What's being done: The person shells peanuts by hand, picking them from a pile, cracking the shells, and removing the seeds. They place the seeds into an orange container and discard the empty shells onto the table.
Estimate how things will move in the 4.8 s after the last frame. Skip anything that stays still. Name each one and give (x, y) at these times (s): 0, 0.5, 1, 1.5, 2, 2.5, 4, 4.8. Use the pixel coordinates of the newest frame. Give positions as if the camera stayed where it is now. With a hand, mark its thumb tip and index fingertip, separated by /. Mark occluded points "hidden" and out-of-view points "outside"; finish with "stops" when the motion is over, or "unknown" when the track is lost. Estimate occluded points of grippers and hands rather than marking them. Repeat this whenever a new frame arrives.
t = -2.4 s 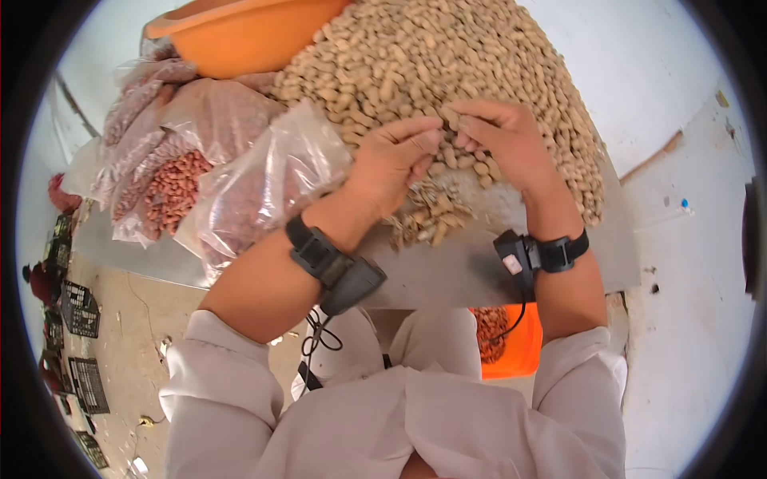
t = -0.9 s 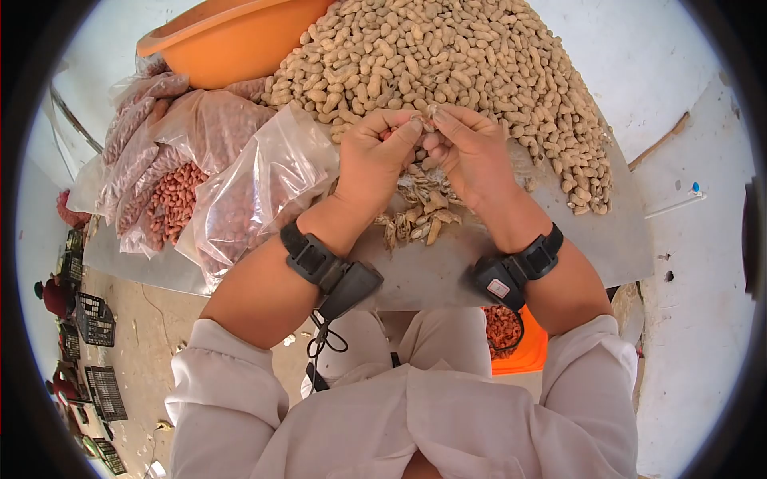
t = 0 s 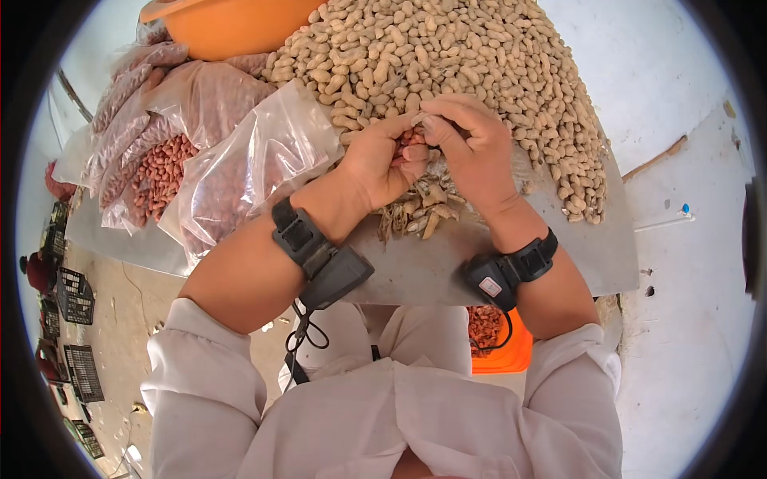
handful of red peanut kernels: (409, 143) (391, 128) (395, 135) (399, 128) (400, 128) hidden (391, 144) (401, 151)
left hand: (412, 113)/(417, 126) (400, 96)/(412, 103) (408, 102)/(417, 111) (433, 119)/(437, 117) (436, 120)/(442, 122) (428, 123)/(436, 129) (402, 108)/(416, 113) (405, 103)/(434, 131)
right hand: (434, 120)/(430, 108) (481, 136)/(475, 133) (494, 156)/(495, 146) (451, 132)/(456, 117) (444, 137)/(435, 110) (435, 139)/(424, 118) (457, 154)/(445, 138) (423, 148)/(421, 137)

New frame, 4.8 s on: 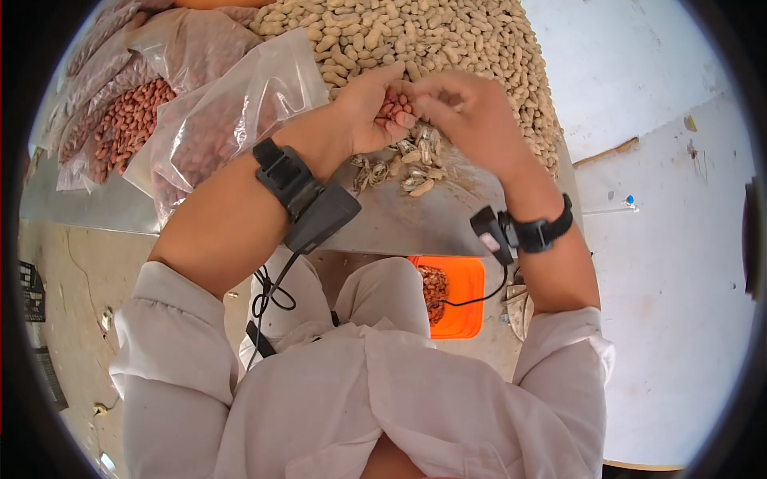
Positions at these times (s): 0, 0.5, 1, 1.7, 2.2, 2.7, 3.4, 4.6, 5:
handful of red peanut kernels: (393, 109) (393, 102) (397, 97) (404, 90) (404, 95) (420, 97) (408, 109) (395, 111) (401, 87)
peanut pod: hidden hidden (444, 64) (443, 87) (432, 95) (442, 84) (442, 93) hidden hidden
peanut pod: hidden hidden hidden hidden hidden hidden hidden (455, 91) (435, 81)
left hand: (403, 67)/(426, 95) (407, 68)/(410, 87) (422, 78)/(425, 74) (439, 90)/(440, 94) (433, 101)/(438, 108) (426, 73)/(437, 85) (420, 83)/(424, 98) (415, 81)/(428, 86) (432, 90)/(430, 76)
right hand: (426, 105)/(424, 96) (450, 130)/(449, 124) (452, 67)/(449, 62) (445, 92)/(437, 78) (432, 100)/(423, 90) (441, 95)/(438, 76) (440, 99)/(438, 82) (462, 95)/(456, 88) (446, 87)/(445, 83)

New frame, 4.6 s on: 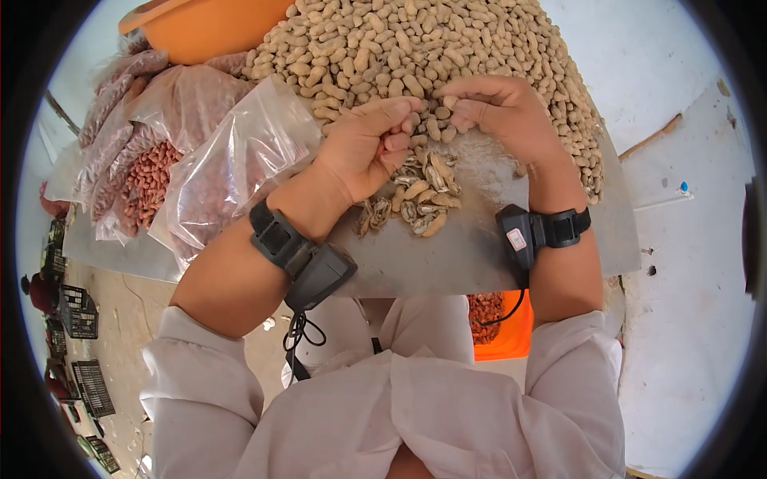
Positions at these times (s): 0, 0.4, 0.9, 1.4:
handful of red peanut kernels: (385, 141) (384, 114) (390, 124) (386, 123)
peanut pod: (451, 103) (419, 98) (419, 114) (418, 113)
left hand: (399, 103)/(419, 103) (417, 110)/(417, 92) stops
right hand: (459, 106)/(452, 99) (431, 103)/(430, 98) (415, 127)/(406, 108) (413, 126)/(403, 104)

